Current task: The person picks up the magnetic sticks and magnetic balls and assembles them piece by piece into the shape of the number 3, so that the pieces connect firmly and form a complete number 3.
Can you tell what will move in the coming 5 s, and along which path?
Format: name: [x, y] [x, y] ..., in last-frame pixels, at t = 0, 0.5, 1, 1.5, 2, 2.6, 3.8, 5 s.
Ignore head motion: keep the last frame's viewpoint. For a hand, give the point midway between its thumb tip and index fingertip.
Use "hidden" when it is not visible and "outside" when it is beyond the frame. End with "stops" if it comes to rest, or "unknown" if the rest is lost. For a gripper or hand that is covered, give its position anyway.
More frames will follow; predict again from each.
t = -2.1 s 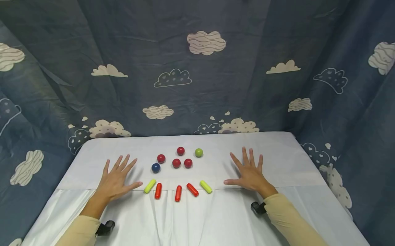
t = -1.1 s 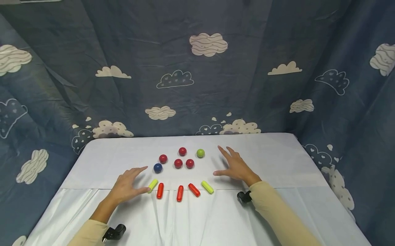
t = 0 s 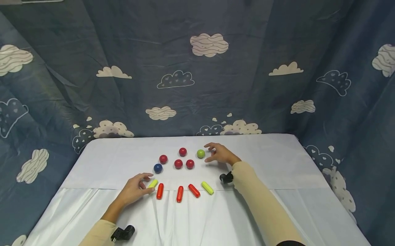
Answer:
lime yellow magnetic stick: [152, 185] [152, 185] [152, 185] [152, 184] [150, 184] [149, 185] [178, 200] [191, 215]
left hand: [160, 182] [160, 183] [159, 185] [159, 184] [158, 184] [157, 183] [187, 201] [200, 216]

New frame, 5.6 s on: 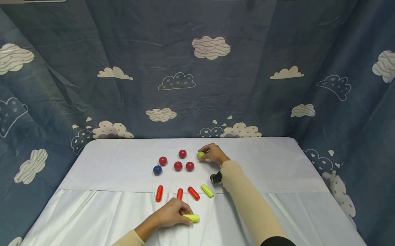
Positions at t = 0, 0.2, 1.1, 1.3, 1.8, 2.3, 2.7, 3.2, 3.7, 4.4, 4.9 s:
green magnetic ball: [201, 156] [201, 156] [207, 161] [209, 163] [210, 171] [210, 189] [209, 203] [207, 214] [206, 215] stops
right hand: [205, 155] [205, 155] [211, 160] [212, 162] [215, 170] [214, 189] [214, 204] [213, 214] [211, 215] stops

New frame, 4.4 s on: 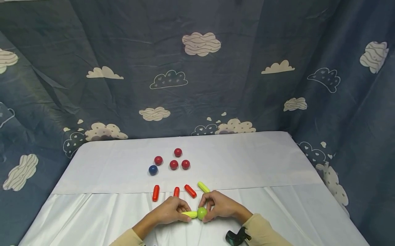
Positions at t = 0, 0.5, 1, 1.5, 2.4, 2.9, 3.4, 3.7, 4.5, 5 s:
left hand: [197, 215] [197, 216] [191, 211] [171, 183] [161, 168] [161, 170] [160, 171] [159, 171] [159, 170] [157, 173]

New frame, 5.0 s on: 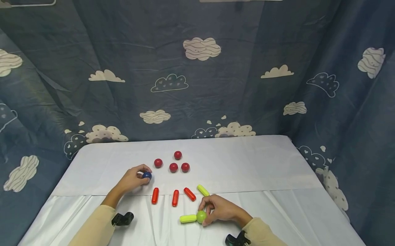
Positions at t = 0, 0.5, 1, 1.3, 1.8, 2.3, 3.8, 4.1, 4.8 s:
blue magnetic ball: [147, 176] [154, 184] [157, 194] [161, 201] [165, 211] [171, 216] [173, 217] [174, 217] [177, 217]
left hand: [157, 175] [163, 183] [167, 193] [171, 201] [174, 211] [179, 216] [184, 218] [188, 217] [196, 217]

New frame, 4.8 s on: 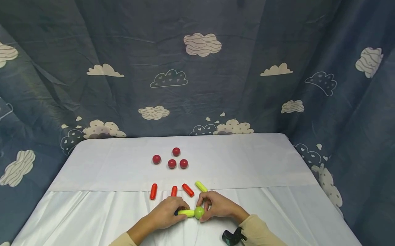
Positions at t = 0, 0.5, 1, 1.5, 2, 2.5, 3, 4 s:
lime yellow magnetic stick: [201, 187] [201, 187] [201, 187] [201, 187] [200, 187] [201, 187] [201, 192] [199, 199]
right hand: [205, 213] [205, 213] [208, 197] [204, 185] [203, 185] [203, 184] [203, 189] [201, 195]

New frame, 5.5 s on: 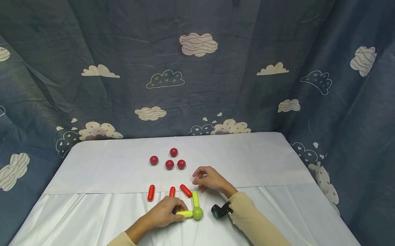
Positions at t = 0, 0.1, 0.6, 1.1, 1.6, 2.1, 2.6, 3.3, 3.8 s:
red magnetic ball: [181, 164] [181, 164] [181, 164] [181, 164] [182, 164] [184, 164] [189, 169] [193, 175] [194, 181]
right hand: [199, 179] [198, 176] [191, 165] [187, 163] [185, 165] [188, 164] [193, 169] [195, 175] [196, 181]

